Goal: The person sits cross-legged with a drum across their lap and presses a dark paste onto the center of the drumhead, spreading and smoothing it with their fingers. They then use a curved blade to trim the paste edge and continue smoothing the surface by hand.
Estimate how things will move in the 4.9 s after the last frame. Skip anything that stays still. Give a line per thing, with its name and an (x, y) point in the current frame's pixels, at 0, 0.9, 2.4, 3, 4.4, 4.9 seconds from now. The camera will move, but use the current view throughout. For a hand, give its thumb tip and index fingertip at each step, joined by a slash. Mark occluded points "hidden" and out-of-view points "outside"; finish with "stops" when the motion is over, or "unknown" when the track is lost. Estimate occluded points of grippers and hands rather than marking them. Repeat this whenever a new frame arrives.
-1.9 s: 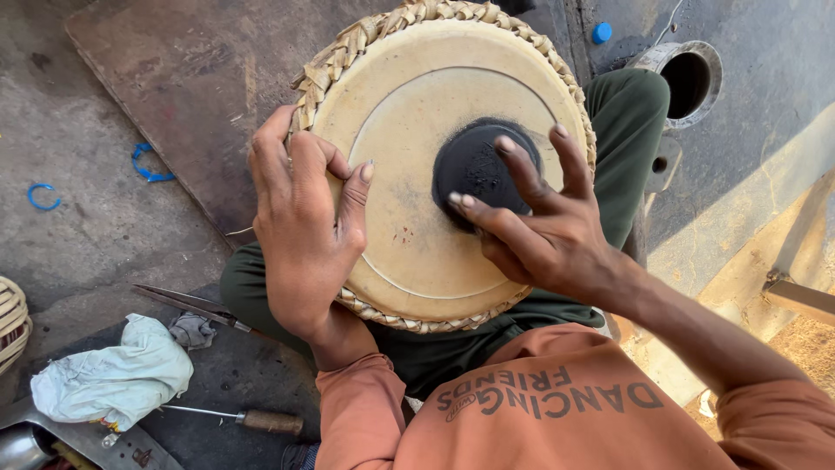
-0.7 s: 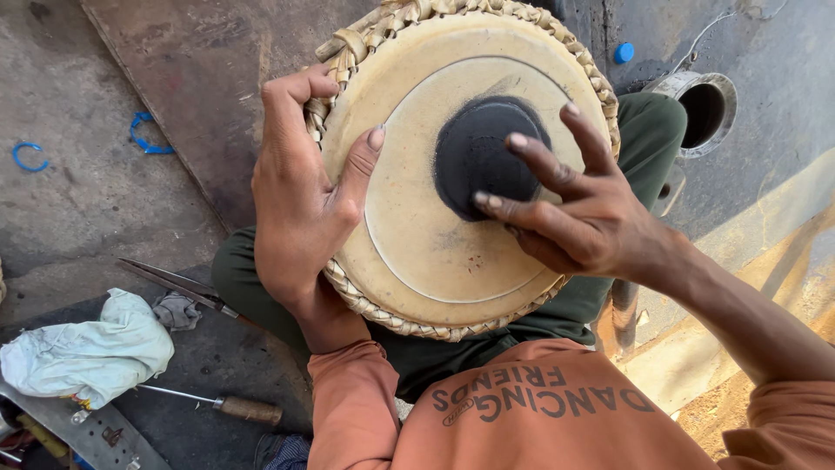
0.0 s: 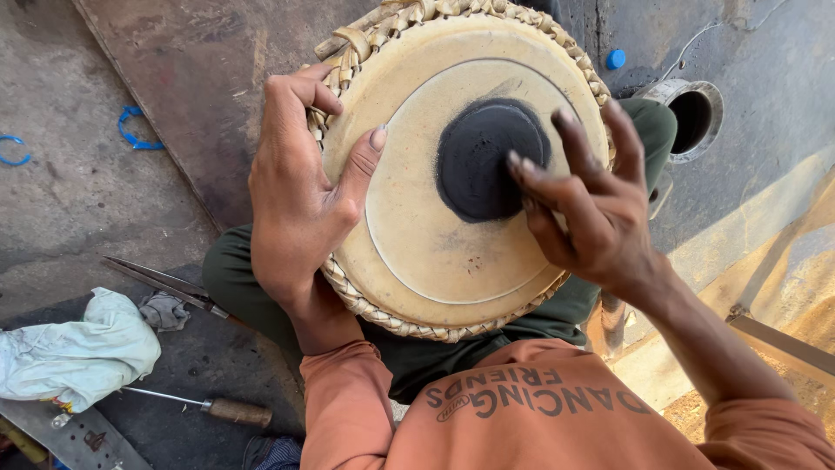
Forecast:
tabla drum with braided rim: (461, 168) (460, 166) (445, 161) (458, 151) (442, 157) (443, 155)
left hand: (378, 130)/(325, 115) (380, 132)/(343, 118) (340, 167)/(298, 151) (366, 138)/(323, 65) (373, 121)/(321, 55) (370, 123)/(317, 55)
right hand: (520, 182)/(506, 160) (503, 211)/(488, 190) (541, 173)/(550, 147) (497, 194)/(469, 187) (494, 189)/(466, 186) (487, 165)/(460, 149)

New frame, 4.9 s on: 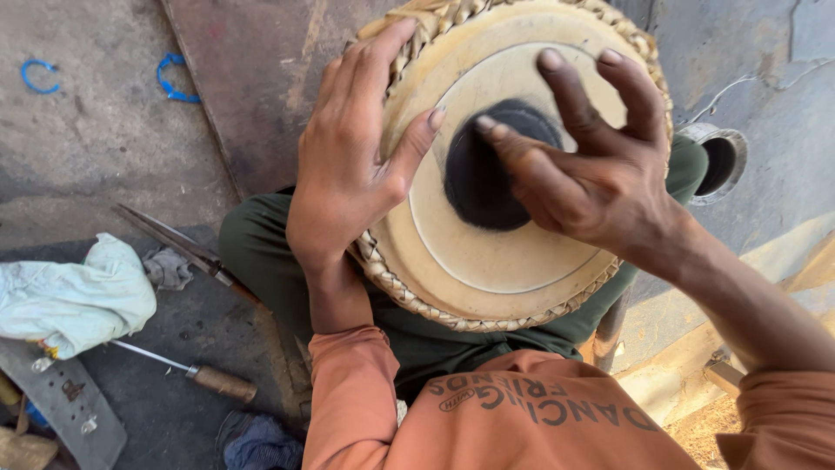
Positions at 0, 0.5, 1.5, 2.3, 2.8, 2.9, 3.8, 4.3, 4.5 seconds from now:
left hand: (436, 114)/(403, 36) (441, 113)/(407, 41) (436, 115)/(402, 36) (438, 121)/(398, 40) (442, 117)/(402, 39) (439, 121)/(403, 42) (434, 128)/(378, 52) (438, 129)/(387, 50) (444, 125)/(394, 70)
right hand: (537, 176)/(514, 156) (524, 212)/(497, 207) (520, 191)/(500, 172) (540, 180)/(526, 152) (511, 220)/(488, 212) (508, 208)/(493, 194) (514, 247)/(502, 236) (525, 230)/(509, 225) (517, 250)/(498, 242)

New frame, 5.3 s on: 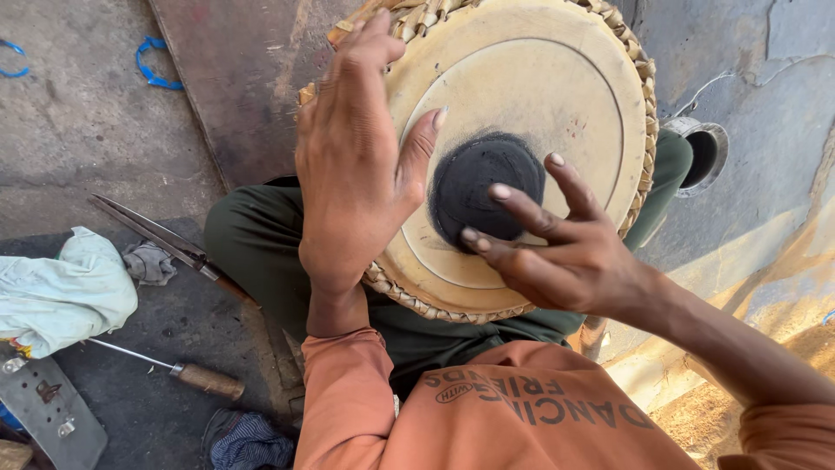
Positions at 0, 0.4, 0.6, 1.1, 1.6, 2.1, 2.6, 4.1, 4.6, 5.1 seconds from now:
tabla drum with braided rim: (504, 150) (500, 150) (500, 156) (503, 152) (501, 152) (506, 149) (503, 162) (507, 168) (504, 171) (509, 167)
left hand: (435, 111)/(394, 64) (423, 112)/(391, 76) (424, 117)/(393, 81) (422, 120)/(389, 79) (424, 118)/(393, 73) (416, 140)/(354, 74) (455, 138)/(399, 62) (452, 133)/(393, 94) (439, 136)/(385, 105) (437, 138)/(394, 58)
right hand: (503, 247)/(486, 239) (534, 206)/(524, 188) (513, 238)/(502, 227) (524, 216)/(513, 188) (491, 230)/(477, 218) (586, 204)/(591, 189) (513, 275)/(506, 266) (512, 267)/(497, 258) (538, 248)/(533, 235) (497, 255)/(491, 241)

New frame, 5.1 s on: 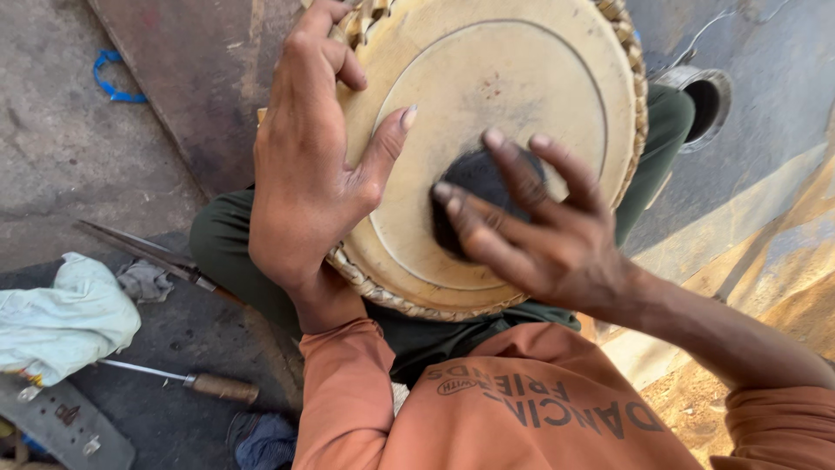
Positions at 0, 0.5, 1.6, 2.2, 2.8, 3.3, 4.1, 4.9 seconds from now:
left hand: (403, 116)/(339, 33) (392, 129)/(293, 69) (396, 131)/(331, 32) (385, 107)/(320, 53) (393, 107)/(340, 30) (391, 111)/(341, 33) (395, 107)/(343, 36) (392, 100)/(339, 33)
right hand: (487, 233)/(479, 219) (575, 192)/(584, 171) (551, 214)/(525, 210) (545, 195)/(524, 181) (536, 212)/(525, 199) (535, 249)/(518, 241) (536, 243)/(524, 240) (537, 225)/(526, 214)

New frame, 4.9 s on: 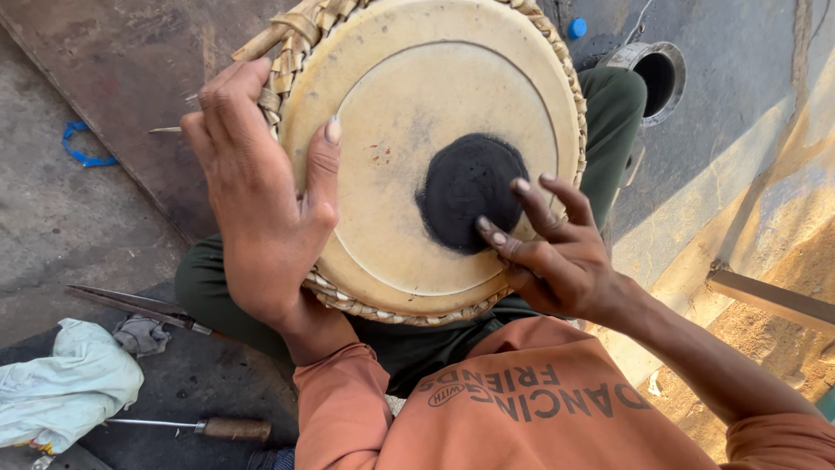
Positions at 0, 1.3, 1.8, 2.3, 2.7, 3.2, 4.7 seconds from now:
tabla drum with braided rim: (425, 151) (447, 148) (449, 150) (449, 160) (444, 163) (455, 182) (459, 148)
left hand: (333, 127)/(267, 75) (369, 137)/(298, 96) (370, 134)/(302, 96) (363, 139)/(292, 108) (355, 132)/(279, 103) (355, 171)/(271, 138) (258, 208)/(227, 188)
right hand: (498, 221)/(485, 213) (505, 206)/(496, 194) (508, 230)/(503, 217) (527, 192)/(519, 175) (517, 285)/(532, 244) (593, 272)/(624, 213) (484, 2)/outside

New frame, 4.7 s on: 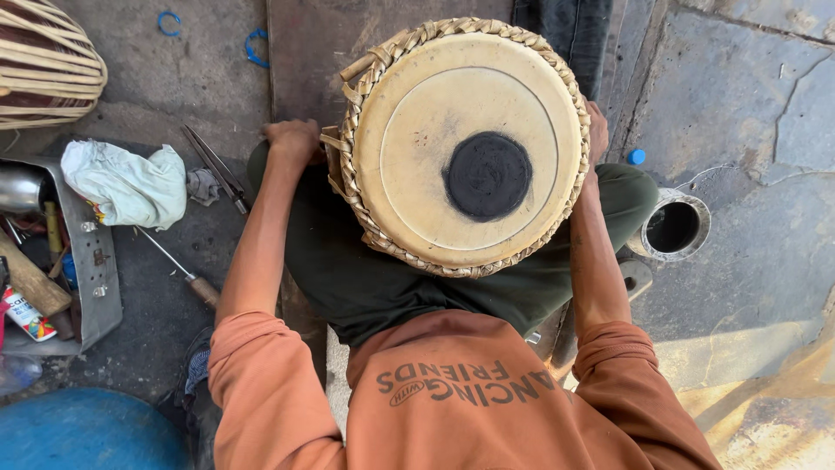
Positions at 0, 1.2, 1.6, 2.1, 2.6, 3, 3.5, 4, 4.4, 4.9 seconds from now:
thin flexible metal blade: hidden (496, 271) (547, 247) (569, 245) (511, 283) (442, 213) (521, 217) (494, 132) (469, 209) (480, 166)
left hand: (325, 151)/(314, 127) (440, 285)/(432, 277) (502, 283)/(484, 268) (511, 275)/(499, 262) (511, 291)/(480, 284) (413, 238)/(394, 244) (467, 235)/(464, 201) (416, 179)/(449, 125) (400, 256)/(425, 210) (408, 223)/(432, 169)
right hand: (557, 93)/(564, 79) (497, 290)/(491, 250) (530, 267)/(540, 236) (567, 262)/(578, 220) (534, 259)/(535, 247) (666, 175)/(677, 146) (561, 212)/(564, 204) (546, 176)/(541, 152) (523, 221)/(515, 204) (528, 203)/(520, 187)

